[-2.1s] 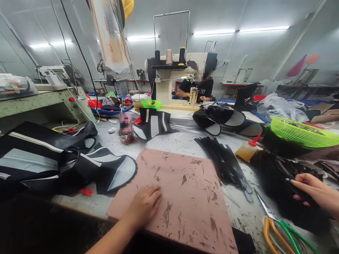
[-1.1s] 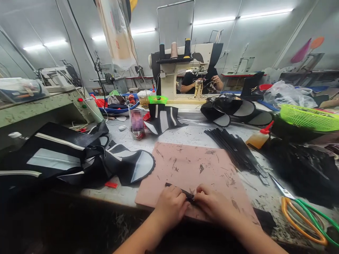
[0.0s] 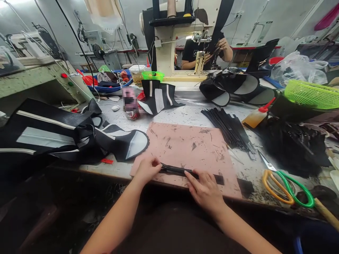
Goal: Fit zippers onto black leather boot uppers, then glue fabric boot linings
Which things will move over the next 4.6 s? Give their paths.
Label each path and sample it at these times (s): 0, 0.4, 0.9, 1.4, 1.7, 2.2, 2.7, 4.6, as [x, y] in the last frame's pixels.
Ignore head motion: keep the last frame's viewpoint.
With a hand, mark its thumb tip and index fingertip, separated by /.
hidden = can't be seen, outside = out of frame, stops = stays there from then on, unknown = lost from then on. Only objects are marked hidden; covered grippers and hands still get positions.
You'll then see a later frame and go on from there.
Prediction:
black zipper: [190, 174] [189, 175] [185, 172] [180, 168] [180, 168] [180, 168] [180, 168] hidden
black leather boot upper with gold buckle: [159, 97] [159, 97] [159, 97] [166, 90] [186, 89] [171, 118] [175, 128] [183, 150]
left hand: [160, 165]/[159, 167] [158, 168]/[156, 170] [151, 119]/[148, 113] [183, 59]/[176, 54] [186, 83]/[186, 69] [155, 127]/[154, 127] [164, 137]/[163, 133] [158, 184]/[163, 174]

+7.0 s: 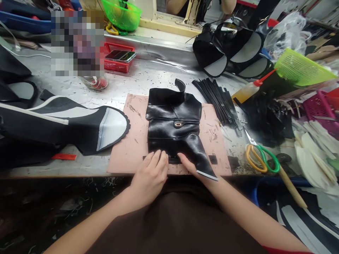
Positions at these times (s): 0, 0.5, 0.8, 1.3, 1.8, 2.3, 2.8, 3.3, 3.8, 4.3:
black zipper: [175, 160] [182, 160] [181, 160] [188, 158] [178, 157] [176, 157] [175, 156] stops
black leather boot upper with gold buckle: [176, 128] [175, 128] [175, 126] [175, 125] [174, 123] stops
scissors with yellow and green handles: [257, 152] [257, 152] [257, 152] [257, 152] [257, 152] [257, 152] [257, 152] [260, 147] [254, 165] [215, 188]
left hand: [164, 171]/[168, 157] [172, 177]/[176, 165] [173, 176]/[178, 167] [181, 171]/[183, 166] [188, 172]/[190, 165] [190, 172]/[192, 165] [188, 175]/[200, 158] [192, 172]/[197, 161] [195, 173]/[198, 158] [194, 175]/[199, 159]
right hand: [180, 153]/[179, 147] [202, 153]/[200, 157] [201, 152]/[204, 151] [199, 151]/[202, 150] [199, 149]/[202, 149] [201, 151]/[202, 147] [203, 152]/[207, 151] [244, 156]/[240, 151] [252, 172]/[250, 157] [206, 178]/[202, 179]

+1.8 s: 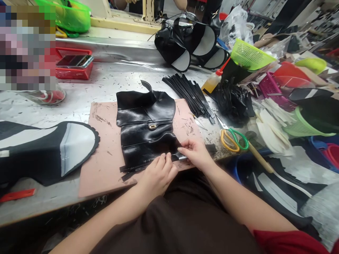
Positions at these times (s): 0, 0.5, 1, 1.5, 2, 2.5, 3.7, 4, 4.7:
black leather boot upper with gold buckle: [148, 128] [149, 127] [149, 126] [148, 126] [146, 126] [146, 128] [149, 125] [153, 123] [155, 126]
scissors with yellow and green handles: [229, 135] [229, 135] [229, 135] [232, 132] [230, 150] [200, 182] [240, 170] [224, 171] [232, 137]
left hand: [171, 174]/[172, 166] [173, 173]/[174, 165] [173, 176]/[180, 156] [175, 172]/[178, 160] [178, 174]/[179, 157] [177, 175]/[179, 158] [175, 168]/[178, 156] [174, 167]/[178, 155] [175, 161]/[178, 152]
right hand: [177, 149]/[180, 148] [179, 150]/[180, 146] [182, 150]/[185, 149] [218, 145]/[215, 141] [226, 159]/[224, 144] [187, 176]/[186, 177] [241, 160]/[219, 160] [222, 173]/[226, 158] [212, 142]/[209, 138]

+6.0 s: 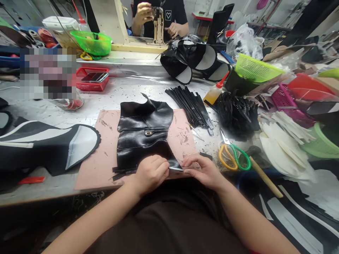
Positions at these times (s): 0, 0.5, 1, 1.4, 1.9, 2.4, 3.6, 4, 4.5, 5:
left hand: [168, 167]/[169, 168] [169, 169]/[168, 171] [170, 172]/[169, 173] [169, 170]/[169, 172] [168, 170]/[169, 172] [169, 170]/[169, 172] [172, 174]/[169, 177] [175, 173]/[169, 177] [162, 176]/[168, 172] [163, 177]/[169, 175]
right hand: [182, 170]/[184, 169] [173, 170]/[171, 172] [175, 170]/[172, 174] [172, 169]/[170, 172] [174, 169]/[170, 172] [180, 171]/[180, 164] [179, 178]/[173, 173] [179, 178]/[174, 173] [178, 178]/[172, 174] [176, 170]/[175, 173]

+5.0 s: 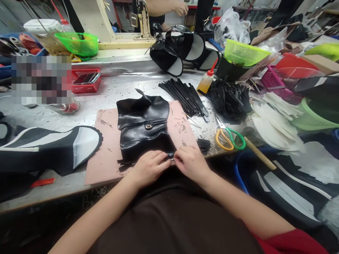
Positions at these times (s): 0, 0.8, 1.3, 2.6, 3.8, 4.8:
black zipper: [142, 161] [141, 161] [141, 161] [146, 147] [144, 151] [138, 160]
black leather boot upper with gold buckle: [145, 128] [142, 129] [143, 129] [172, 162] [159, 169] [158, 156]
left hand: [165, 164]/[170, 162] [164, 164]/[168, 163] [162, 165]/[169, 163] [111, 134]/[106, 140] [117, 154]/[116, 157] [134, 162]/[130, 164]
right hand: [176, 156]/[176, 159] [174, 158]/[175, 162] [205, 164]/[205, 169] [173, 148]/[166, 152] [194, 160]/[178, 161] [139, 174]/[148, 171]

